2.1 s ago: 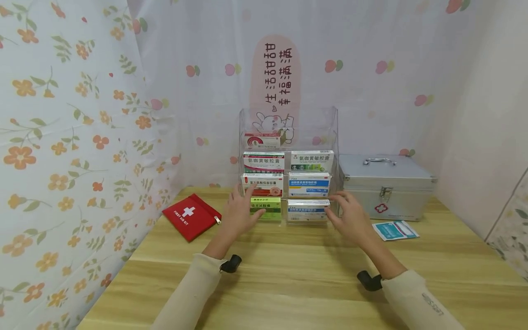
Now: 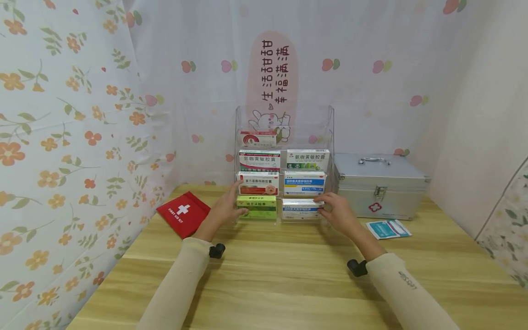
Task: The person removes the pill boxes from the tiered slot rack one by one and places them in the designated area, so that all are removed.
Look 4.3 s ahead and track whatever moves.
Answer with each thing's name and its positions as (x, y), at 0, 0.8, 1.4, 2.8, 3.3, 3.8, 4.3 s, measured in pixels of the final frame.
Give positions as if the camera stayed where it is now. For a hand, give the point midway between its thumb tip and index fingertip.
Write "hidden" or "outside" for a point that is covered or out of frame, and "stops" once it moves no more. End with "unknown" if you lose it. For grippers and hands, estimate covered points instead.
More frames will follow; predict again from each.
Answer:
blue and white pill box: (302, 209) (300, 202) (297, 197) (286, 211) (282, 223) (276, 231) (273, 233)
right hand: (319, 207) (318, 200) (317, 196) (306, 212) (300, 219) (294, 225) (293, 229)

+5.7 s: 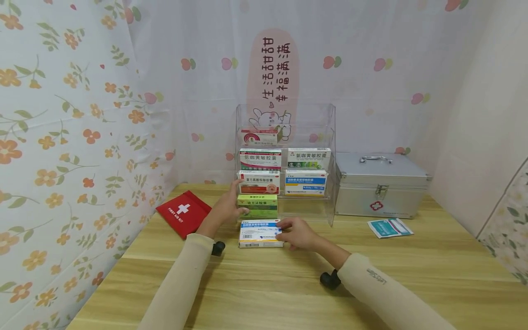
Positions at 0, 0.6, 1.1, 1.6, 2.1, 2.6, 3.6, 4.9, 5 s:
right hand: (278, 233) (273, 233) (273, 228) (282, 216) (280, 209) (276, 208) (273, 211) (279, 204) (280, 204)

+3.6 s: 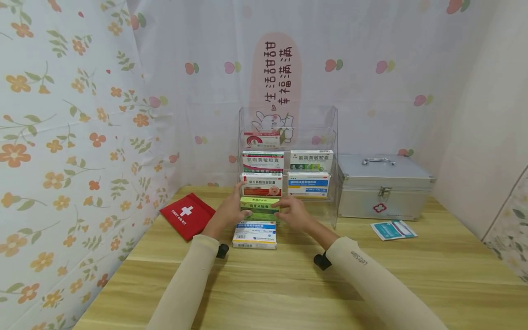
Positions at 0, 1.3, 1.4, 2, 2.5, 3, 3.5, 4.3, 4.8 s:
green pill box: (260, 208) (265, 203) (266, 203) (275, 202) (279, 205) (289, 209) (296, 219) (303, 231) (301, 233)
right hand: (276, 213) (282, 206) (283, 206) (291, 203) (298, 206) (307, 210) (316, 218) (322, 227) (321, 227)

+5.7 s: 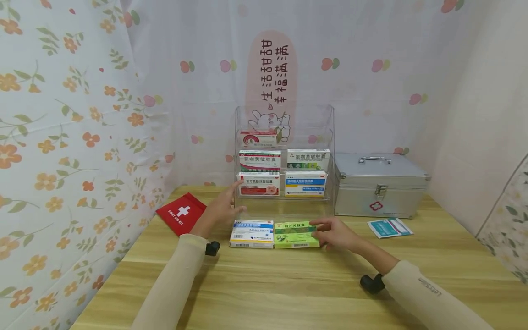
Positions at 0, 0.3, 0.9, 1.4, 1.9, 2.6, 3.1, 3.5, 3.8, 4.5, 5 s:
right hand: (314, 230) (314, 232) (314, 233) (315, 232) (320, 212) (318, 190) stops

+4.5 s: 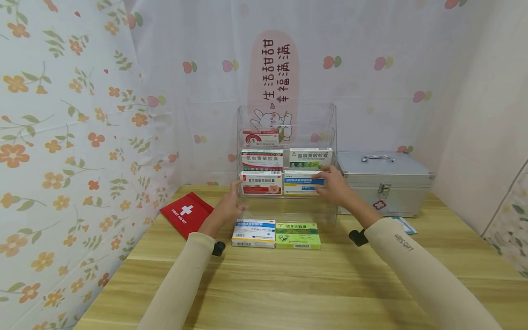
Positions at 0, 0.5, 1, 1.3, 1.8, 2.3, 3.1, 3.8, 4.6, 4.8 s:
blue and white pill box: (304, 182) (303, 182) (303, 182) (303, 182) (304, 179) (306, 172) (310, 172) (323, 187) (340, 213) (344, 221)
right hand: (318, 184) (319, 186) (319, 186) (320, 184) (320, 179) (324, 175) (329, 173) (345, 188) (363, 211) (366, 217)

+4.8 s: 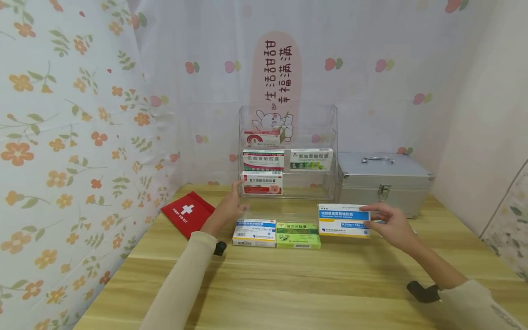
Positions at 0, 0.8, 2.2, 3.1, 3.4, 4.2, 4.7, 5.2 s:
blue and white pill box: (344, 221) (348, 231) (341, 236) stops
right hand: (366, 218) (366, 225) (360, 222) (316, 190) (305, 186) (286, 184) (281, 186) (280, 188)

